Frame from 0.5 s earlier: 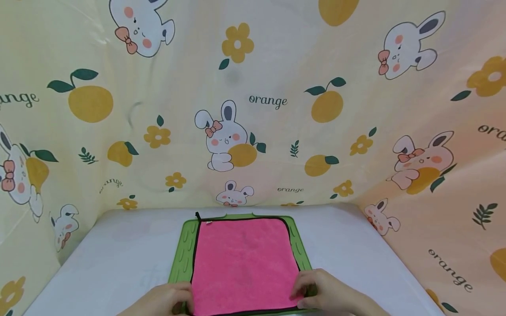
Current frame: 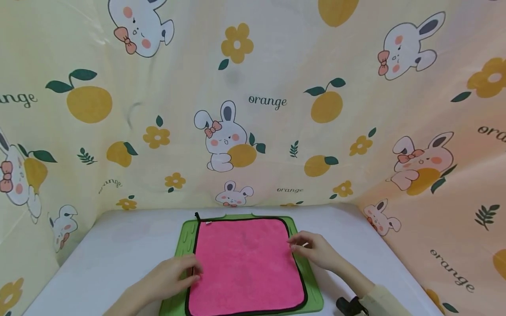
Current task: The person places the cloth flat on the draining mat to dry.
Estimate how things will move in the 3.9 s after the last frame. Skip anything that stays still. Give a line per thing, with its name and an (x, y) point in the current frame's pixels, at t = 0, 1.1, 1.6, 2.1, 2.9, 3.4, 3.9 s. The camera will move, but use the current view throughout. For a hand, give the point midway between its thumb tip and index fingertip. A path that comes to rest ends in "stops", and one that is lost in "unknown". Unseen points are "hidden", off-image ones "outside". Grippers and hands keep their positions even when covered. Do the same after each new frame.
left hand: (207, 276) (208, 224) (210, 224) (208, 223) (206, 224) (184, 224) (148, 240)
right hand: (295, 244) (288, 223) (287, 223) (286, 221) (289, 221) (306, 216) (332, 225)

